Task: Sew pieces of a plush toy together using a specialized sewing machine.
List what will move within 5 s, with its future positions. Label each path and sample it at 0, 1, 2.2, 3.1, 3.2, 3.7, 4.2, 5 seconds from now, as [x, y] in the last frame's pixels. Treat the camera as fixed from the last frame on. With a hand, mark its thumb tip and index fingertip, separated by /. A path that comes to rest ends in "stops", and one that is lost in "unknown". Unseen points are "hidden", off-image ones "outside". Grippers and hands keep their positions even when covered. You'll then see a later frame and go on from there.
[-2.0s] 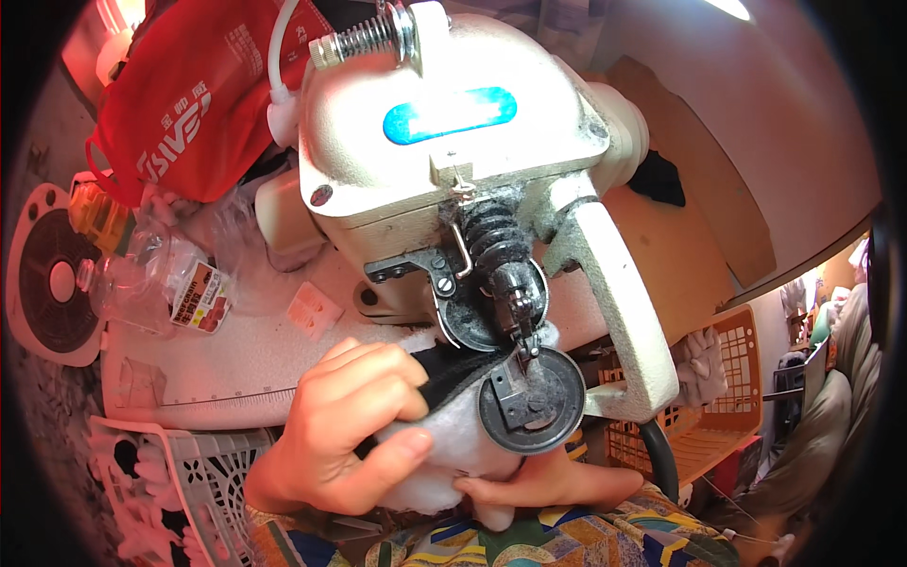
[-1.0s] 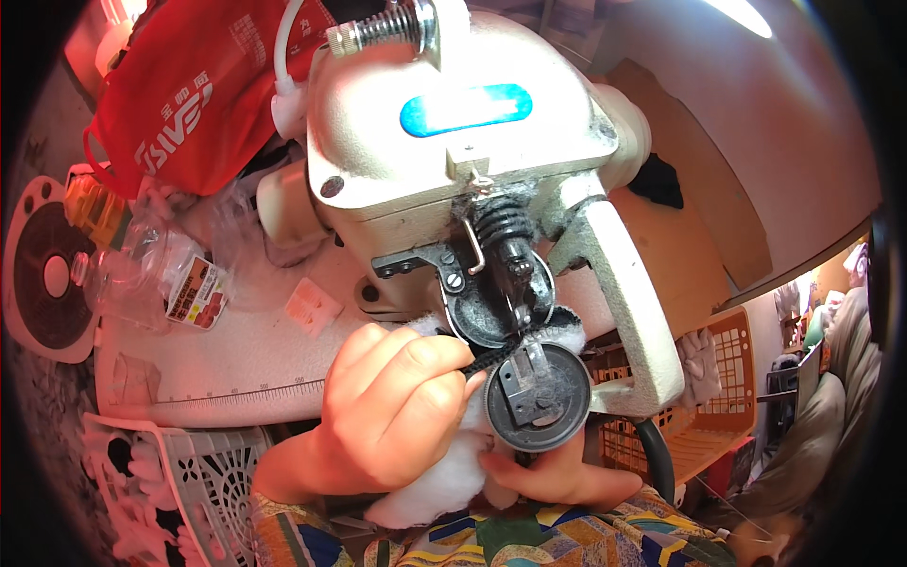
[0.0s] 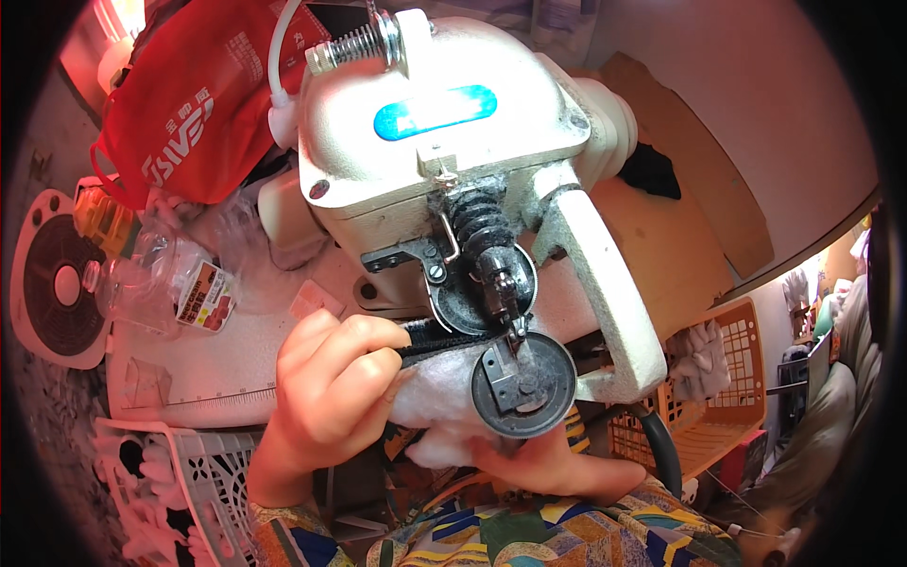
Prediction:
white fleece glove with black cuff: [442, 397] [446, 399] [464, 425] [460, 394] [459, 400] [451, 392] [467, 412] [470, 427]
left hand: [402, 369]/[392, 360] [405, 384]/[404, 373] [417, 406]/[425, 378] [436, 368]/[399, 404] [448, 362]/[408, 402] [428, 366]/[382, 416] [450, 354]/[418, 391] [493, 485]/[479, 499]
right hand: [456, 446]/[450, 395] [486, 431]/[507, 349] [516, 426]/[509, 358] [531, 390]/[567, 316] [537, 385]/[575, 311] [528, 396]/[558, 324] [575, 339]/[588, 283] [498, 437]/[511, 394]

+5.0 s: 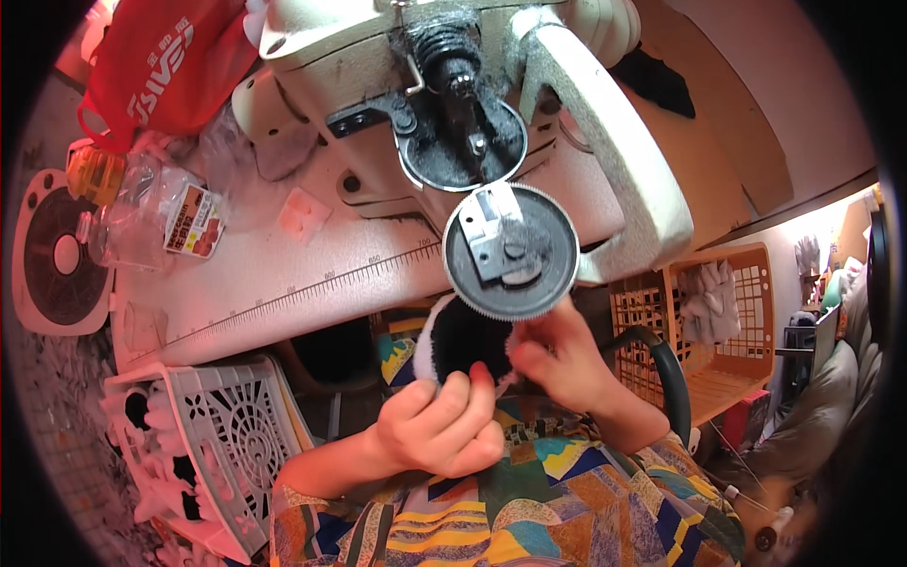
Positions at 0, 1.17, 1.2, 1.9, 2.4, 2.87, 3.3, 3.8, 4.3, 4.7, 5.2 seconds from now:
white fleece glove with black cuff: [465, 340] [444, 446] [444, 445] [451, 443] [432, 432] [428, 440] [425, 436] [444, 437] [422, 447] [446, 448] [451, 449]
left hand: [488, 408]/[472, 424] [428, 492]/[439, 489] [429, 490]/[439, 486] [425, 436]/[408, 447] [399, 432]/[376, 454] [392, 435]/[367, 455] [390, 436]/[368, 459] [354, 440]/[352, 442] [398, 465]/[368, 397] [432, 448]/[400, 386] [428, 454]/[425, 440]
right hand: [496, 354]/[512, 306] [495, 432]/[487, 387] [495, 436]/[487, 391] [478, 461]/[470, 388] [492, 469]/[464, 465] [475, 478]/[460, 468] [461, 486]/[448, 480] [481, 479]/[480, 483] [492, 475]/[488, 453] [438, 399]/[449, 388] [444, 389]/[443, 399]

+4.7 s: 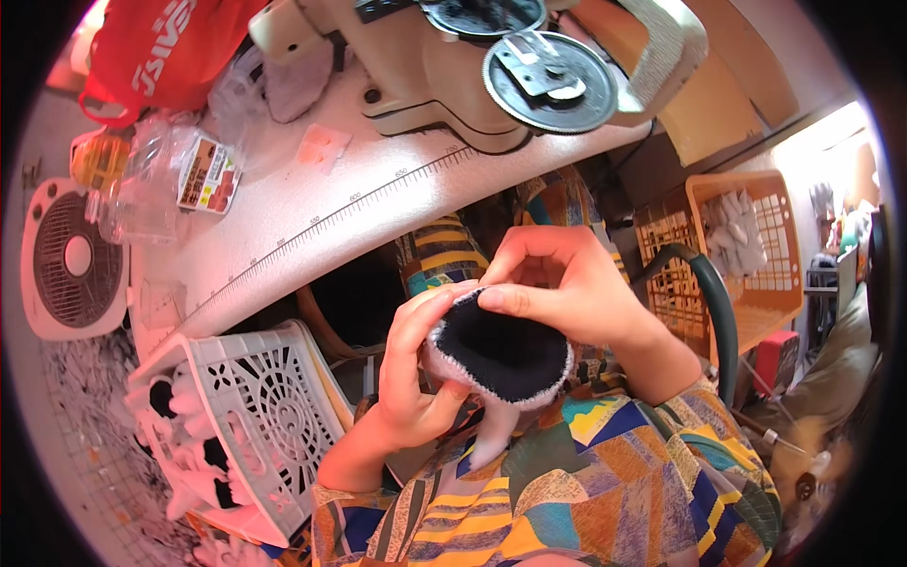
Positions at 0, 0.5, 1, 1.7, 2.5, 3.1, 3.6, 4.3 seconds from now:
white fleece glove with black cuff: [499, 361] [505, 361] [502, 364] [466, 340] [466, 352] [472, 338] [489, 328] [473, 275]
left hand: [481, 369]/[442, 292] [479, 375]/[476, 349] [482, 388]/[456, 365] [461, 394]/[469, 386] [467, 431]/[463, 432] [514, 393]/[520, 393] [489, 336]/[464, 307] [446, 337]/[425, 293]
right hand: [485, 302]/[495, 293] [491, 288]/[490, 304] [479, 295]/[472, 304] [512, 383]/[511, 376] [536, 387]/[530, 385] [520, 377]/[508, 377] [545, 255]/[530, 251] [467, 369]/[450, 375]

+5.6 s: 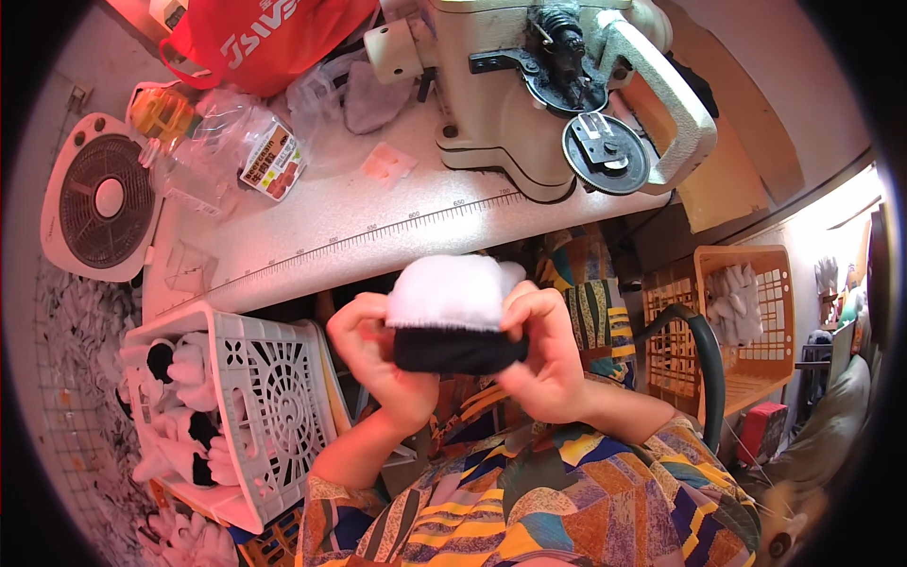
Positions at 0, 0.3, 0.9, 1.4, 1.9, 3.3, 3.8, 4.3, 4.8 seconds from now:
white fleece glove with black cuff: [453, 312] [460, 330] [475, 305] [528, 342] [501, 296] [201, 452] [183, 443] hidden hidden
left hand: [423, 331]/[385, 311] [456, 377]/[439, 363] [452, 354]/[445, 332] [530, 352]/[511, 341] [495, 337]/[487, 328] [212, 464]/[188, 459] [206, 475]/[185, 465] [243, 432]/[234, 427] [233, 375]/[204, 368]
right hand: [497, 355]/[499, 325] [515, 341]/[502, 326] [533, 328]/[548, 313] [562, 322]/[561, 309] [560, 312]/[559, 284] [492, 432]/[447, 410] [511, 421]/[473, 392] [571, 382]/[556, 338] [717, 354]/[721, 344]

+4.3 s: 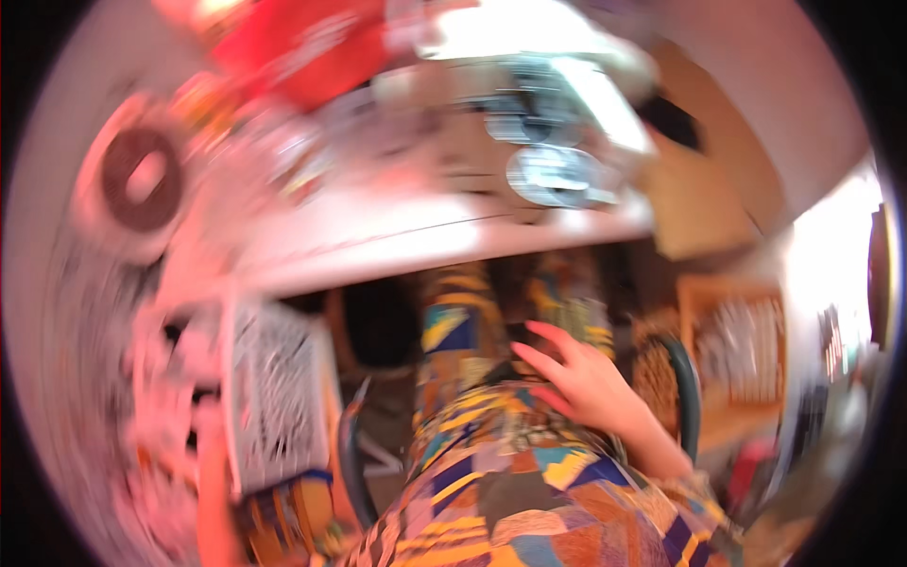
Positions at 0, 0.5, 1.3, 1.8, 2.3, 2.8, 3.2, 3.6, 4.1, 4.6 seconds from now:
white fleece glove: hidden [728, 346] [740, 331] [684, 326] [630, 303] [580, 333] [511, 320] [456, 320] [486, 307] [535, 297]
stack of white fleece gloves: [737, 347] [737, 347] [737, 347] [737, 347] [737, 347] [737, 347] [717, 344] [713, 345] [673, 362] [692, 343]
left hand: [235, 423]/[228, 418] [238, 355]/[213, 344] [389, 382]/[395, 355] [633, 335]/[686, 304] [607, 393]/[626, 331] [540, 372]/[546, 370] [466, 321]/[461, 308] [403, 312]/[394, 305] [444, 307]/[432, 306] [517, 317]/[511, 309]
right hand: [540, 391]/[524, 347] [703, 385]/[708, 375] [752, 328]/[755, 330] [722, 303]/[723, 300] [644, 300]/[649, 293] [700, 280]/[711, 274] [695, 363]/[700, 377] [727, 364]/[711, 368] [688, 387]/[694, 390] [684, 148]/[684, 129]

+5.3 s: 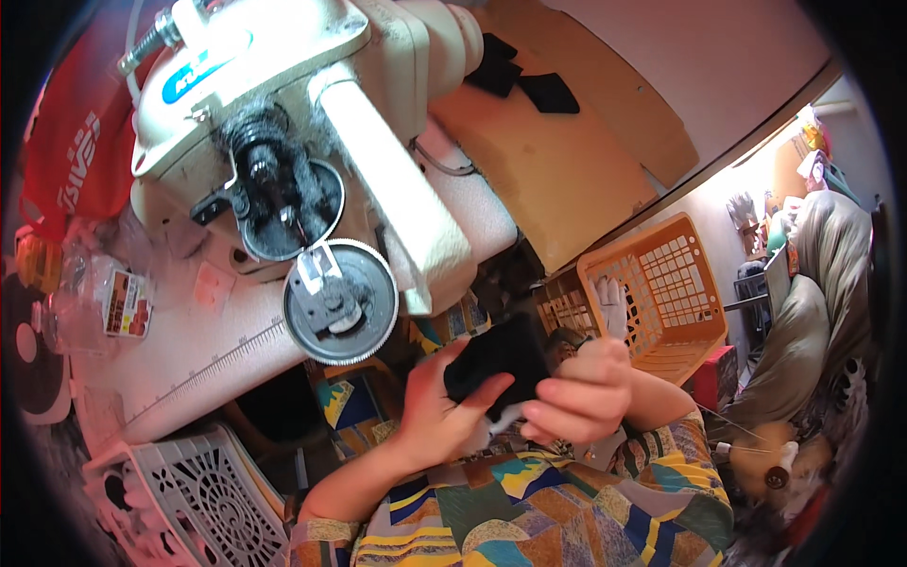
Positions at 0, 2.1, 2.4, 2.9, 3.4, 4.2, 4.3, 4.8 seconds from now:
white fleece glove: [489, 430] [439, 465] [432, 475] [466, 463] [432, 464] [454, 478] [467, 473] [443, 466]
black knit cuff: [499, 364] [444, 394] [427, 399] [467, 402] [434, 407] [469, 399] [459, 401] [440, 403]
left hand: [508, 377]/[494, 351] [393, 382]/[425, 371] [354, 398]/[393, 386] [422, 417]/[467, 380] [371, 387]/[411, 391] [394, 424]/[464, 403] [406, 422]/[471, 390] [380, 392]/[419, 371]
right hand: [526, 408]/[523, 404] [484, 426]/[494, 389] [482, 446]/[488, 409] [508, 450]/[520, 417] [484, 451]/[479, 431] [508, 437]/[522, 406] [505, 435]/[518, 420] [501, 438]/[513, 423]

